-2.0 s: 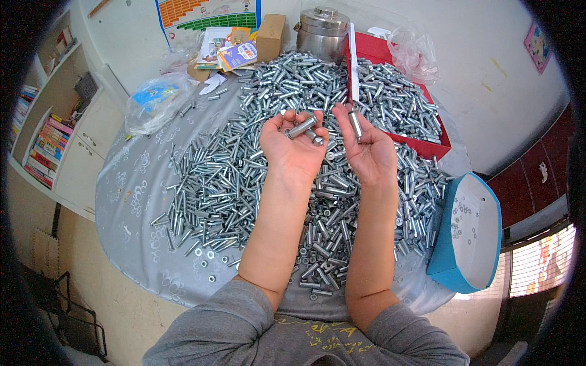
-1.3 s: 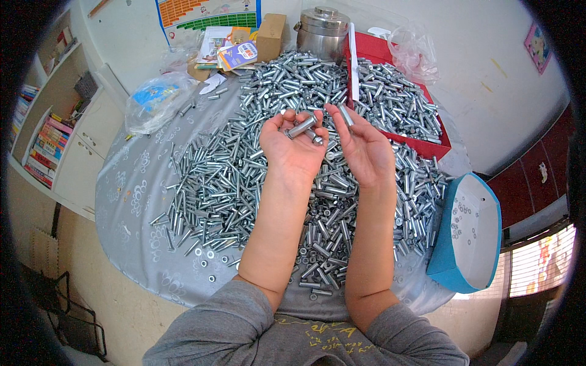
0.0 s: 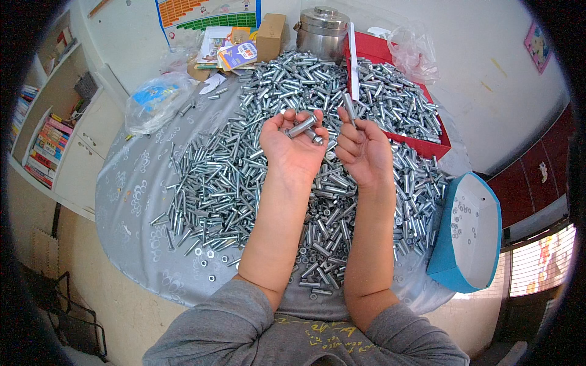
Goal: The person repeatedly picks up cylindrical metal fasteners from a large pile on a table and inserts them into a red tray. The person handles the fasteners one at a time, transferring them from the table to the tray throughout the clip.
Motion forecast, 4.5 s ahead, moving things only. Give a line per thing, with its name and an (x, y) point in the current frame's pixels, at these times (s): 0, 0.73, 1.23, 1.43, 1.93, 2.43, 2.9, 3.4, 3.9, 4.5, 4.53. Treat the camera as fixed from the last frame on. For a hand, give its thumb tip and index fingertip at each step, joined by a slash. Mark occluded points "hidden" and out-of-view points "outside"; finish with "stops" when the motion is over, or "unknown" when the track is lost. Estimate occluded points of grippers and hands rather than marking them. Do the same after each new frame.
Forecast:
silver metal bolt: (301, 127) (300, 126) (300, 127) (300, 127) (302, 125) (294, 126) (298, 129) (360, 119) (369, 110) (364, 111) (363, 111)
left hand: (289, 114)/(293, 114) (286, 115)/(292, 113) (286, 114)/(291, 113) (286, 114)/(291, 113) (283, 114)/(291, 112) (276, 112)/(295, 100) (270, 114)/(292, 102) (279, 114)/(294, 108) (280, 114)/(291, 113) stops
right hand: (358, 119)/(338, 111) (351, 119)/(343, 130) (354, 119)/(342, 106) (349, 118)/(346, 103) (338, 121)/(335, 108) (314, 138)/(313, 116) (307, 134)/(307, 121) (371, 106)/(348, 104) (370, 105)/(365, 106) (372, 106)/(361, 111) (370, 106)/(359, 111)

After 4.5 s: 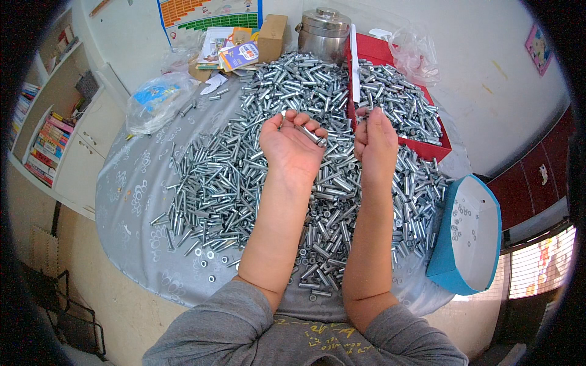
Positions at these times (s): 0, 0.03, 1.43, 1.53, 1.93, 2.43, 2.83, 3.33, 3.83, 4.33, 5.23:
silver metal bolt: (365, 113) (364, 112) (359, 122) (356, 126) (364, 122) (365, 122) (358, 125) (372, 112) (363, 111) (356, 116) (357, 129)
right hand: (373, 108)/(362, 113) (371, 108)/(360, 113) (346, 117)/(355, 114) (343, 119)/(353, 114) (348, 119)/(364, 112) (353, 113)/(363, 112) (344, 117)/(356, 114) (364, 109)/(369, 111) (363, 109)/(363, 114) (356, 112)/(354, 118) (349, 114)/(340, 123)

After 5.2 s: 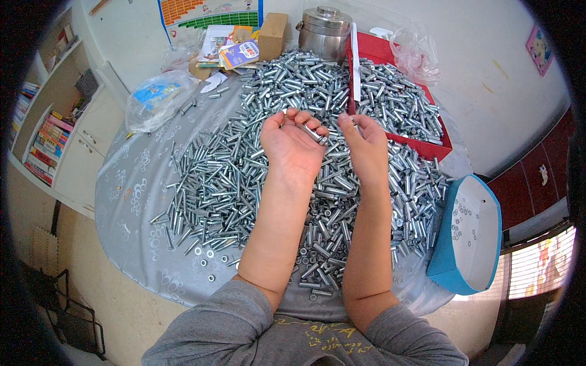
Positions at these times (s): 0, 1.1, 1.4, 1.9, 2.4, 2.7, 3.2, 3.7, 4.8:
silver metal bolt: (358, 128) (360, 123) (358, 114) (352, 121) (353, 118) (353, 109) (357, 116) hidden hidden
right hand: (350, 112)/(341, 121) (354, 110)/(350, 114) (347, 115)/(351, 111) (355, 128)/(349, 108) (350, 121)/(346, 104) (354, 119)/(342, 107) (358, 120)/(335, 112) (360, 107)/(350, 101) (331, 125)/(330, 119)

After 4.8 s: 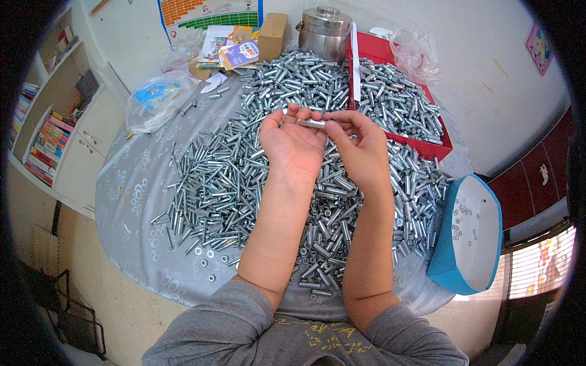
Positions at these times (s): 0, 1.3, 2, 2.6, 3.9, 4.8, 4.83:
left hand: (282, 111)/(294, 108) (272, 110)/(281, 113) stops
right hand: (331, 125)/(329, 120) (325, 126)/(323, 124) (323, 125)/(323, 132) (324, 124)/(325, 129) (330, 127)/(325, 125) (316, 132)/(320, 143) (314, 133)/(319, 143)

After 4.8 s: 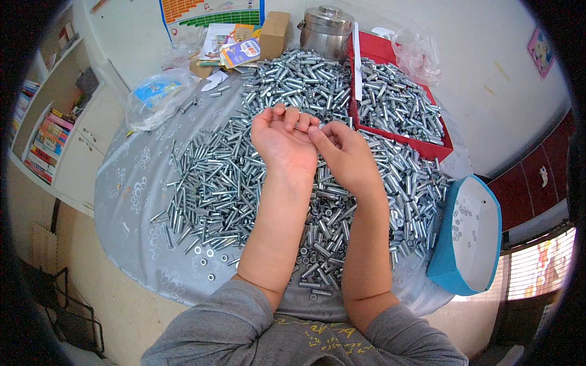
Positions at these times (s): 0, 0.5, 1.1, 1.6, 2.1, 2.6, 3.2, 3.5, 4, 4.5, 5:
silver metal bolt: (309, 129) (313, 130) (307, 130) (315, 133) (325, 126) (309, 137) hidden hidden hidden hidden hidden
left hand: (274, 108)/(281, 113) (274, 107)/(283, 112) (272, 108)/(280, 113) (280, 112)/(288, 116) (256, 107)/(266, 112) (260, 107)/(270, 112) (242, 103)/(258, 100) (243, 103)/(260, 97) (240, 103)/(253, 104) (234, 106)/(248, 109) (236, 104)/(249, 109)
right hand: (317, 132)/(321, 142) (343, 123)/(348, 120) (314, 139)/(321, 127) (324, 143)/(329, 135) (336, 140)/(340, 134) (320, 147)/(325, 141) (367, 141)/(381, 128) (388, 133)/(404, 123) (373, 120)/(383, 120) (371, 128)/(391, 126) (371, 125)/(389, 125)

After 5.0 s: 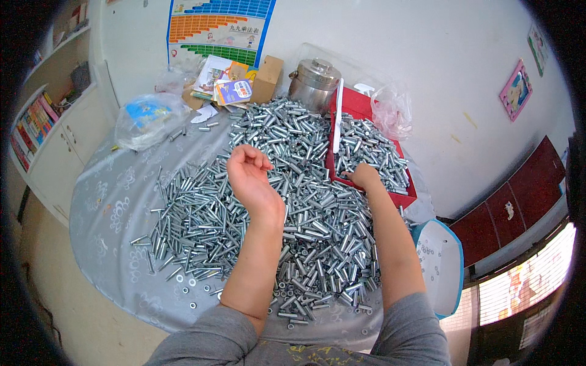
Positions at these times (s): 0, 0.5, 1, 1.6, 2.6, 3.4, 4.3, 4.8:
handful of silver bolts: hidden hidden hidden (390, 151) (304, 176) (307, 186) (274, 175) (275, 176)
silver bolt with nut: hidden hidden hidden hidden hidden (389, 173) (380, 173) (370, 177)
left hand: (239, 150)/(249, 156) (238, 149)/(249, 156) (238, 150)/(250, 156) (267, 155)/(284, 150) (268, 171)/(294, 150) (282, 176)/(294, 154) (256, 167)/(260, 145) (260, 166)/(261, 145)
right hand: (343, 174)/(359, 175) (345, 173)/(359, 173) (357, 164)/(363, 172) (393, 131)/(389, 137) (294, 167)/(303, 165) (401, 168)/(379, 150) (385, 170)/(386, 162) (371, 169)/(373, 164)

